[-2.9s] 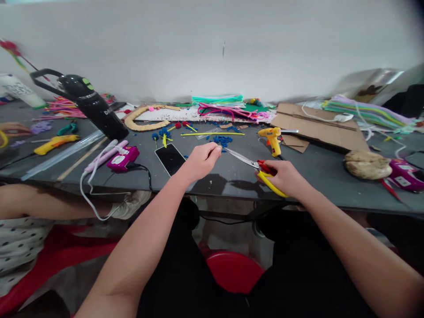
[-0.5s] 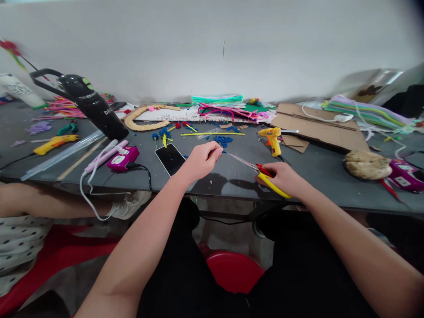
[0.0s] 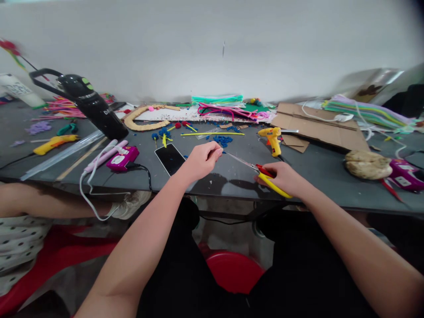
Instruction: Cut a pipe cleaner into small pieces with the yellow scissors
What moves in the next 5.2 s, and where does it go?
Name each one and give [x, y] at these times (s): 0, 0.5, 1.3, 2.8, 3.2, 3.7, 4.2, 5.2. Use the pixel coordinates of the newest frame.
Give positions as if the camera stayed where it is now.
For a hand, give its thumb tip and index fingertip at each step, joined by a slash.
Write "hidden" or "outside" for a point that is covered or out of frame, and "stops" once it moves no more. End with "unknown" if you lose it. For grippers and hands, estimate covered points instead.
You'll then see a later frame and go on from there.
short blue pipe cleaner: [223, 151] [223, 151] [223, 152] hidden hidden hidden [208, 145] [205, 140]
left hand: [222, 151]/[219, 159] [222, 151]/[219, 159] [222, 151]/[219, 159] [172, 158]/[171, 161] [183, 155]/[186, 156] [187, 140]/[183, 152] [206, 149]/[208, 146] [203, 143]/[205, 142]
right hand: [255, 180]/[266, 183] [255, 180]/[266, 183] [255, 180]/[263, 184] [260, 176]/[266, 176] [262, 177]/[267, 177] [259, 177]/[270, 177] [260, 174]/[273, 176] [262, 174]/[275, 177]

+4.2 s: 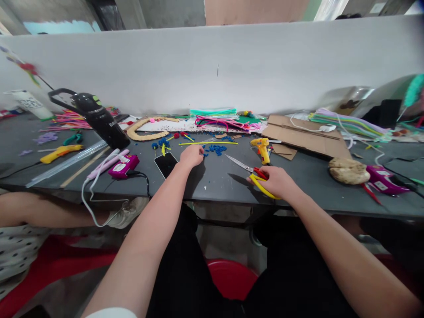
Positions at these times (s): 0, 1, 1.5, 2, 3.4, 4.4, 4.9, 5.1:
short blue pipe cleaner: [203, 154] [201, 150] [215, 154] stops
left hand: [201, 158]/[204, 155] [199, 152]/[200, 151] [214, 157]/[214, 159] stops

